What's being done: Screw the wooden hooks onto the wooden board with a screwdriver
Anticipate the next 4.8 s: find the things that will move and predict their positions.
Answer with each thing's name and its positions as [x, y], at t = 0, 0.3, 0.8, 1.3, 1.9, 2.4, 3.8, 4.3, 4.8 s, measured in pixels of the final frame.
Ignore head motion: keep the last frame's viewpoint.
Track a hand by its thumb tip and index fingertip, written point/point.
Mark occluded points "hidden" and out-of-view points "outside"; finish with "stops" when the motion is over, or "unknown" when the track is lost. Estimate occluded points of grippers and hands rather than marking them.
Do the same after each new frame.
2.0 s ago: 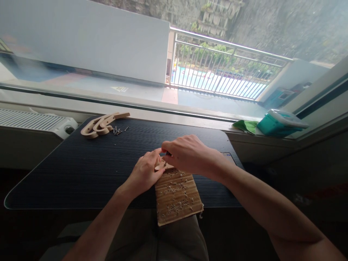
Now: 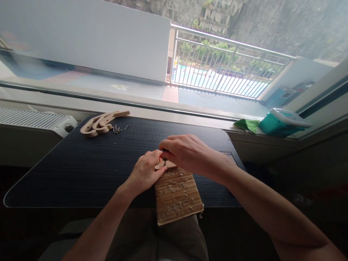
right hand: [164, 153]/[169, 156] [165, 149]/[170, 147] [169, 151]/[173, 156] [165, 149]/[172, 149] [171, 147]/[171, 150] [163, 149]/[170, 148] [164, 149]/[171, 155] [163, 152]/[168, 157] [160, 146]/[168, 150]

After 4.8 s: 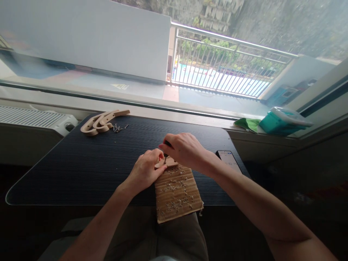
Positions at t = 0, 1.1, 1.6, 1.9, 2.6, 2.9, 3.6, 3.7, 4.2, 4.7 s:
right hand: [159, 145]/[168, 149] [162, 147]/[171, 150] [167, 151]/[169, 155] [162, 151]/[169, 152] [164, 151]/[170, 153] [161, 153]/[168, 156] [163, 150]/[170, 148] [163, 150]/[170, 148] [163, 153]/[167, 153] [161, 147]/[168, 148]

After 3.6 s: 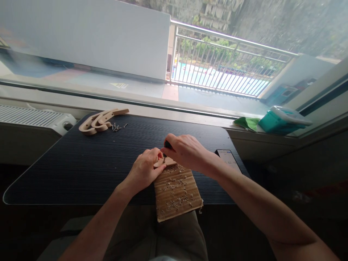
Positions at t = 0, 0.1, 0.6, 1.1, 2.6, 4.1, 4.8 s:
black-handled screwdriver: [167, 147] [166, 148] [165, 152] [165, 147] [162, 154] stops
right hand: [162, 149]/[169, 147] [162, 149]/[169, 147] [162, 152]/[166, 152] [159, 146]/[167, 147] [162, 152]/[167, 152] [168, 154]/[168, 156] [163, 152]/[171, 153]

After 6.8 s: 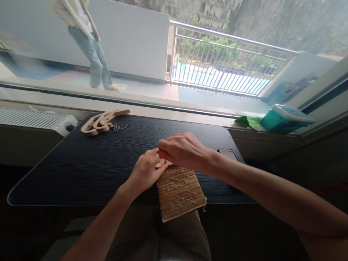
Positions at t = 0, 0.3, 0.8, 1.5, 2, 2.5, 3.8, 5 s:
right hand: [160, 150]/[166, 152] [160, 153]/[168, 155] [164, 146]/[173, 150] [168, 152]/[169, 155] [171, 155]/[170, 155] [174, 152]/[175, 156] [166, 150]/[173, 151] [173, 156]/[172, 159]

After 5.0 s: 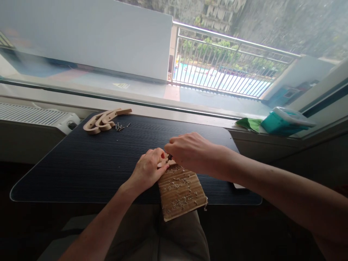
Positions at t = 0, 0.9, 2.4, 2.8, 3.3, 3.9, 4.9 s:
wooden board: [181, 188] [181, 188] [159, 150] [160, 149] [158, 147] [160, 147] [175, 185]
curved wooden hook: [170, 162] [174, 160] [165, 139] [167, 139] [166, 142] [169, 143] [176, 156]
black-handled screwdriver: [170, 157] [192, 158] [165, 151] [166, 152] [182, 167] [184, 166] [172, 153]
left hand: [165, 164]/[163, 162] [163, 170]/[159, 161] [157, 151]/[147, 136] [160, 152]/[151, 139] [163, 157]/[151, 143] [166, 158]/[155, 146] [166, 161]/[161, 150]
right hand: [175, 155]/[174, 158] [199, 160]/[193, 157] [180, 168]/[169, 154] [181, 170]/[170, 154] [182, 172]/[176, 159] [182, 168]/[178, 165] [172, 150]/[173, 148]

